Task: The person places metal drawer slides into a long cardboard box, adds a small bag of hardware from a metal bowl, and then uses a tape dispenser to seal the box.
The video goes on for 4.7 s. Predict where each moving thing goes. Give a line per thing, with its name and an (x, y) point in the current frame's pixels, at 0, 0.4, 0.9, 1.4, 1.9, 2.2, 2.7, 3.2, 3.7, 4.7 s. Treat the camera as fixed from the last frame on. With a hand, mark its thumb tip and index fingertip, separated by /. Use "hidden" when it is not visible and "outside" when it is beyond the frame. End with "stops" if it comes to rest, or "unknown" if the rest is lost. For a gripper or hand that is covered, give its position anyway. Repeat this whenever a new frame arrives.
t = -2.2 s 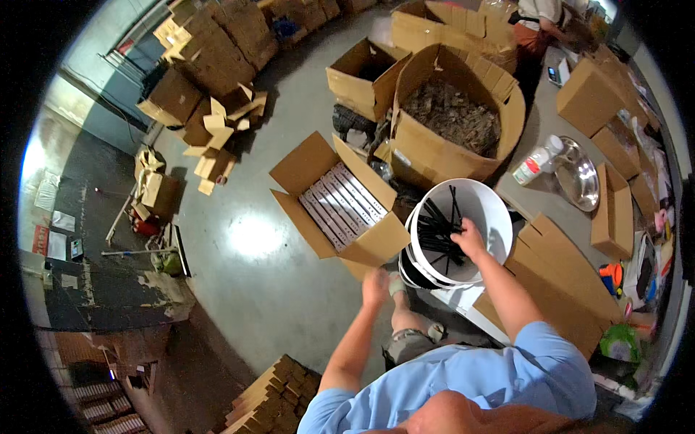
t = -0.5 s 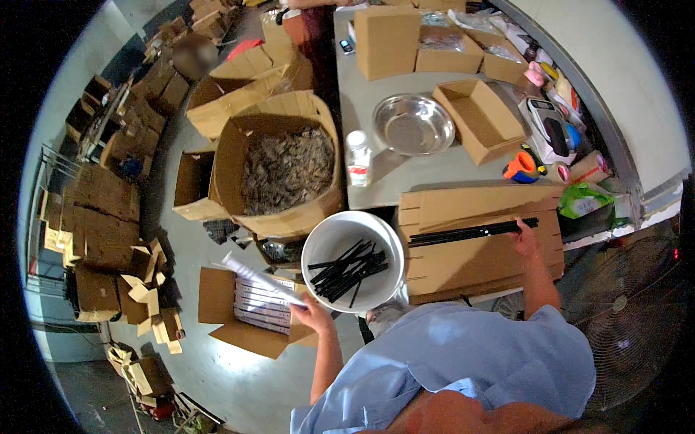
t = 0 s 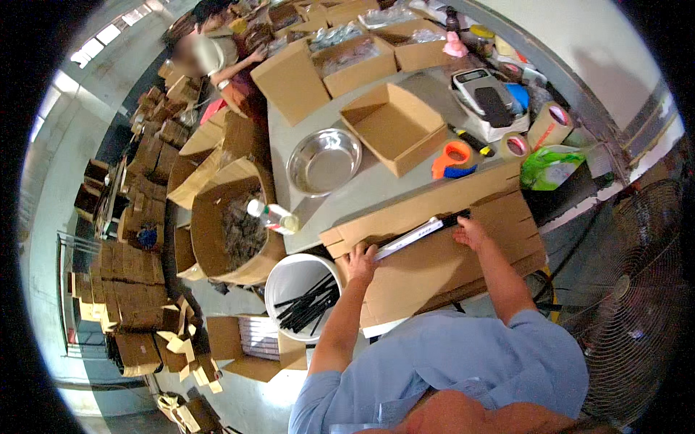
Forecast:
white metal drawer slides: (405, 240) (425, 217) (398, 264) stops
orange and blue tape dispenser: (454, 161) (454, 161) (469, 183) (465, 225) (463, 252) (460, 266) (454, 262) (426, 295) (418, 314) (412, 311)
left hand: (380, 260)/(375, 247) (370, 261)/(353, 248) (371, 261)/(357, 250) (415, 240)/(411, 227) (425, 271)/(427, 247) (415, 276)/(419, 257) (445, 324)/(441, 287) (402, 291)/(407, 303) (379, 311)/(392, 314) (389, 321)/(392, 319)
right hand: (457, 216)/(456, 222) (460, 172)/(458, 157) (482, 201)/(478, 190) (472, 243)/(472, 227) (472, 263)/(462, 254) (472, 269)/(468, 263) (468, 276)/(459, 260) (435, 305)/(439, 280) (430, 317)/(427, 296) (424, 323)/(416, 295)

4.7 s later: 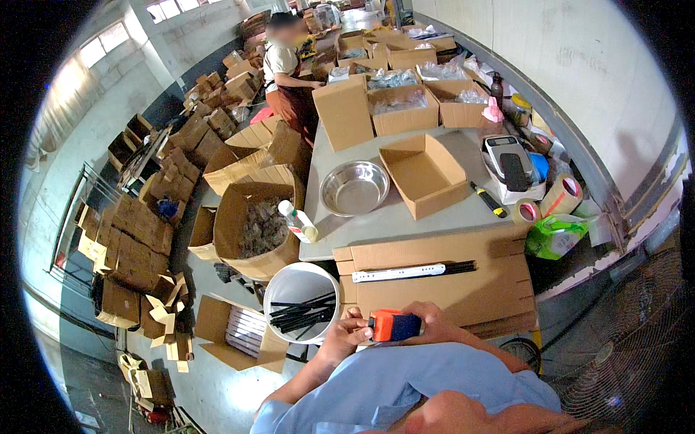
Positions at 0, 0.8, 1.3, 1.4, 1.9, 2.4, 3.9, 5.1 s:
orange and blue tape dispenser: (393, 325) (428, 286) (426, 289) (432, 289) (422, 298) (424, 304) (437, 297) (428, 284)
left hand: (371, 330)/(374, 332) (412, 311)/(404, 280) (400, 314)/(399, 282) (401, 312)/(400, 277) (404, 306)/(396, 267) (404, 312)/(396, 286) (401, 290)/(401, 292) (404, 297)/(406, 279)
right hand: (402, 346)/(401, 319) (452, 306)/(438, 269) (445, 316)/(441, 270) (445, 316)/(444, 272) (430, 318)/(438, 285) (429, 315)/(441, 298) (454, 308)/(448, 315) (434, 293)/(441, 279)

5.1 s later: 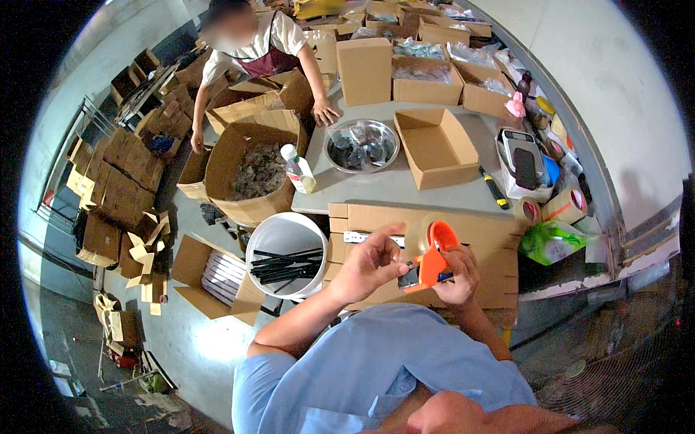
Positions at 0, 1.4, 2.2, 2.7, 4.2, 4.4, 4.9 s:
orange and blue tape dispenser: (430, 256) (439, 229) (459, 185) (467, 191) stops
plastic bag of dark hardware: hidden hidden hidden hidden (350, 140) (360, 138) (337, 122)
left hand: (406, 265)/(410, 247) (411, 247)/(414, 242) (370, 305)/(378, 278) (373, 304)/(380, 272) (349, 142)/(334, 140) (355, 139)/(351, 141) (325, 132)/(325, 130)
right hand: (431, 267)/(443, 255) (436, 255)/(451, 228) (462, 205)/(463, 186) (461, 241)/(470, 230) (392, 157)/(398, 156) (391, 154)/(394, 154) (394, 151)/(399, 152)

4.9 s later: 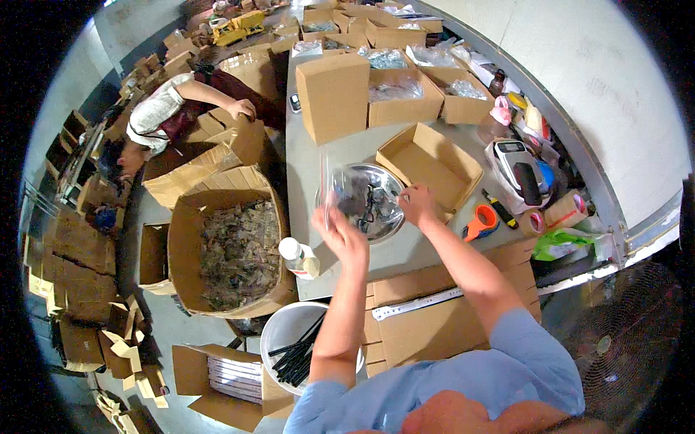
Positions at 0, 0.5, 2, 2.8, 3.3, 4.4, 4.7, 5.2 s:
plastic bag of dark hardware: (342, 190) (380, 371) (494, 283) (498, 277) (509, 282) stops
small plastic bag of black parts: (389, 204) (425, 216) (489, 294) stops
plastic bag of black round parts: hidden hidden (369, 224) (376, 230) (503, 272) (515, 278) stops
bunch of black metal handles: hidden hidden (385, 200) (385, 200) (385, 200) (365, 200) (377, 201) (479, 300)
left hand: (333, 210)/(328, 205) (366, 375)/(356, 370) (376, 244)/(368, 238) (372, 222)/(352, 207) (475, 325)/(466, 302) (363, 213)/(355, 210) (382, 210)/(378, 208) (478, 304)/(476, 299)
right hand: (398, 199)/(402, 197) (439, 215)/(439, 214) (501, 281)/(496, 274) (499, 279)/(501, 265) (506, 276)/(509, 267) (516, 274)/(522, 268) (520, 266)/(525, 261) (477, 279)/(472, 285)

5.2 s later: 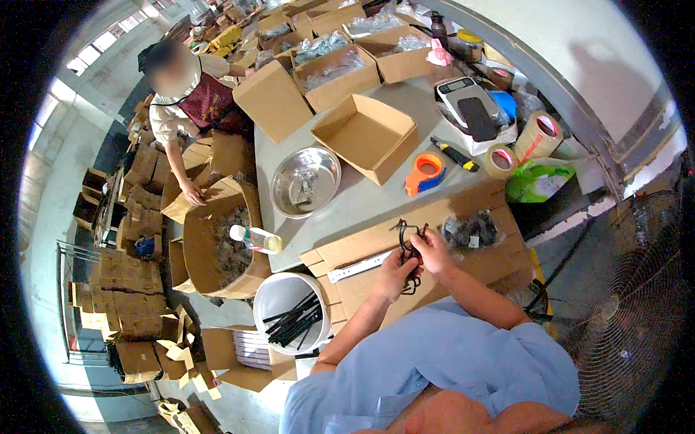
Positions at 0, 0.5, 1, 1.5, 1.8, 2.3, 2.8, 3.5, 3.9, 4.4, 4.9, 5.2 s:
stainless steel bowl: (305, 182) (305, 182) (305, 182) (305, 182) (305, 182) (305, 182) (309, 185) (371, 254) (377, 221) (313, 191) stops
bunch of black metal handles: (409, 255) (409, 258) (425, 255) (453, 234) (450, 234) hidden hidden hidden hidden hidden hidden hidden
clear bags of silver hardware: hidden hidden hidden hidden (304, 194) (304, 194) (310, 190) (388, 270) (386, 271) (386, 273) (375, 279) (382, 275)
left hand: (416, 259)/(417, 254) (404, 248)/(402, 249) (421, 258)/(424, 258) (420, 285)/(416, 261) (403, 316)/(415, 282) (396, 283)/(385, 264) (395, 283)/(394, 263) (404, 292)/(391, 264) (406, 299)/(385, 274) (389, 294)/(381, 285) (359, 286)/(352, 275) (387, 310)/(374, 277)
right hand: (413, 233)/(413, 240) (445, 233)/(433, 232) (441, 229)/(438, 236) (452, 228)/(449, 234) (451, 235)/(449, 231) (421, 229)/(416, 217) (335, 198)/(333, 199) (420, 245)/(406, 224) (431, 209)/(423, 193) (346, 194)/(354, 188) (410, 277)/(390, 267) (411, 270)/(397, 247)

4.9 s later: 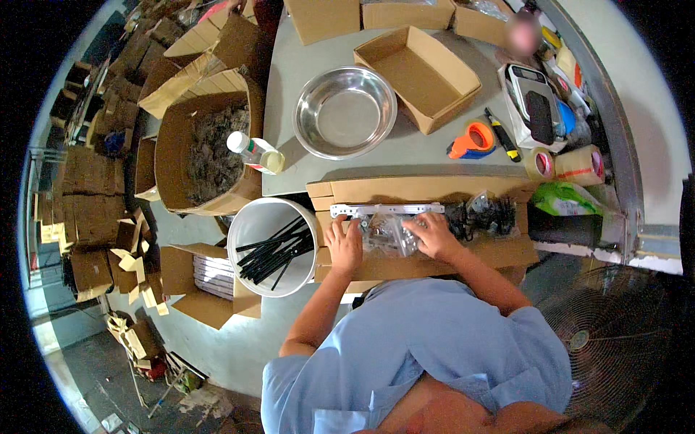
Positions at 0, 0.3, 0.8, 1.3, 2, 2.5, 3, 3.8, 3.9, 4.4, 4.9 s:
orange and blue tape dispenser: (472, 141) (472, 141) (472, 141) (472, 141) (472, 141) (472, 141) (482, 142) (512, 241) (518, 243) (515, 238) (492, 230)
long cardboard box: (421, 228) (421, 228) (421, 218) (425, 211) (430, 212) (430, 215) (429, 225) stops
clear bags of silver hardware: (387, 234) (396, 233) (422, 224) (389, 226) hidden hidden hidden hidden hidden hidden hidden
left hand: (363, 235)/(357, 221) (387, 270)/(383, 230) (401, 253)/(402, 197) (425, 254)/(441, 224) (419, 228)/(411, 204) (449, 248)/(458, 215) (473, 245)/(485, 223) (472, 244)/(483, 221) (470, 243)/(482, 220) (476, 231)/(473, 213) (478, 218)/(471, 214)
right hand: (421, 241)/(404, 225) (423, 234)/(418, 206) (448, 236)/(458, 217) (461, 200)/(469, 177) (465, 230)/(469, 206) (464, 211)/(470, 197) (487, 169)/(483, 157) (507, 230)/(505, 222) (519, 227)/(514, 221) (529, 225)/(513, 222) (504, 230)/(500, 213)

